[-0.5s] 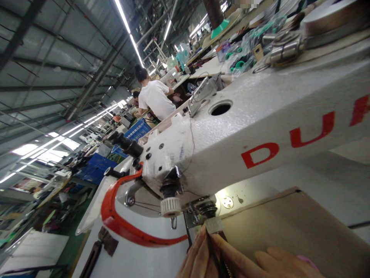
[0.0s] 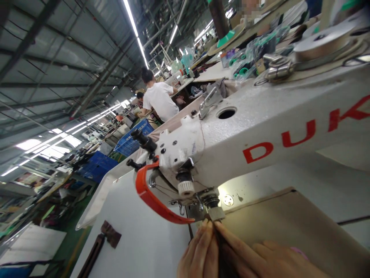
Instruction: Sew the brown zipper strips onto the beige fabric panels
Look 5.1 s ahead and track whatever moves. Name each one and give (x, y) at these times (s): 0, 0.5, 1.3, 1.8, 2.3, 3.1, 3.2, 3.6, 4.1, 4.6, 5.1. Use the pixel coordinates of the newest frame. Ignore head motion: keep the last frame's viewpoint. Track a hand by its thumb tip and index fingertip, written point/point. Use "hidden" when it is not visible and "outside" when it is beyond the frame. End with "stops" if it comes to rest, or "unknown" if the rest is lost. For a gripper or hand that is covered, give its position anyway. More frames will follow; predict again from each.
brown slotted zipper strip: (224, 259) (225, 262) (227, 246) (227, 258) (235, 261) (222, 236) (222, 236) (227, 248) (226, 244) (219, 225) (218, 212)
beige fabric panel: (280, 232) (264, 235) (256, 224) (255, 229) (266, 234) (272, 240) (273, 241) (274, 241) (272, 237) (259, 215) (254, 196)
metal thread snips: hidden hidden hidden outside (256, 276) outside outside outside outside outside (264, 277)
left hand: (211, 253)/(219, 235) (215, 251)/(219, 239) (219, 236)/(217, 225) (217, 234)/(218, 226) (220, 234)/(220, 228) (220, 259)/(226, 245) (221, 259)/(226, 244) outside/(229, 259) outside/(231, 261) (219, 251)/(222, 240) (217, 229)/(216, 221)

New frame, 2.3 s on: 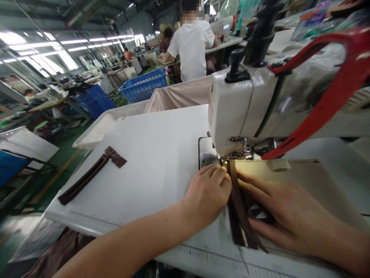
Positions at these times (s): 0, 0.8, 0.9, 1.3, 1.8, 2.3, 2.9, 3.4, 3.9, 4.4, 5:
brown slotted zipper strip: (239, 202) (235, 184) (235, 184) (237, 193) (237, 190) (237, 177) (233, 169) (233, 172) (238, 168) (236, 170) (236, 170)
beige fabric panel: (289, 193) (293, 198) (294, 199) (298, 199) (296, 196) (294, 179) (286, 166) (291, 163) (296, 161) (290, 160) (286, 164)
metal thread snips: (261, 215) outside outside (280, 277) outside (277, 251) (258, 217) hidden hidden hidden (259, 209)
left hand: (230, 184)/(229, 180) (223, 198)/(232, 191) (223, 199)/(233, 191) (229, 212)/(234, 200) (232, 212)/(233, 202) (232, 192)/(231, 188) (227, 180)/(227, 175) (235, 191)/(233, 174) (233, 187)/(234, 174) (232, 187)/(233, 173) (227, 185)/(234, 180)
right hand: (245, 209)/(229, 178) (277, 252)/(240, 222) (277, 250)/(238, 219) (282, 260)/(238, 224) (292, 264)/(238, 224) (274, 233)/(233, 199) (263, 209)/(231, 192) (245, 166)/(234, 170) (241, 164)/(230, 164) (242, 165)/(248, 166) (258, 200)/(238, 188)

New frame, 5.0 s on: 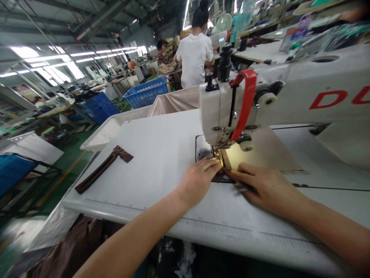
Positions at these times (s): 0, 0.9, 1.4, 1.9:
metal thread snips: (243, 189) (245, 188) (235, 186) (230, 176)
right hand: (242, 183)/(227, 175) (243, 179)/(228, 173) (238, 177)/(222, 171) (233, 167)/(219, 163)

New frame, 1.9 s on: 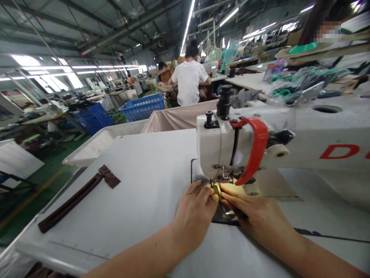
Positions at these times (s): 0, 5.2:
brown slotted zipper strip: (220, 188) (248, 205)
beige fabric panel: (263, 184) (260, 250)
metal thread snips: (232, 215) (307, 248)
left hand: (218, 202)/(219, 200) (237, 247)/(223, 204)
right hand: (236, 203)/(219, 196) (289, 229)/(265, 214)

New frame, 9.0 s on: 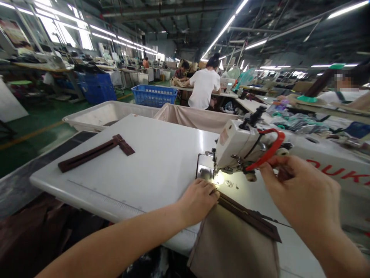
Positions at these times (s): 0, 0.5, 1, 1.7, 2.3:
brown slotted zipper strip: (243, 213) (243, 213) (239, 208) (228, 184) (241, 184)
beige fabric panel: (238, 246) (238, 247) (236, 240) (236, 217) (260, 192)
metal thread snips: (283, 173) (300, 169) (266, 181) (242, 190) (248, 204)
left hand: (219, 201)/(219, 197) (219, 201)/(219, 197) (214, 197)/(217, 195) (218, 184)/(216, 182) (256, 219)/(248, 206)

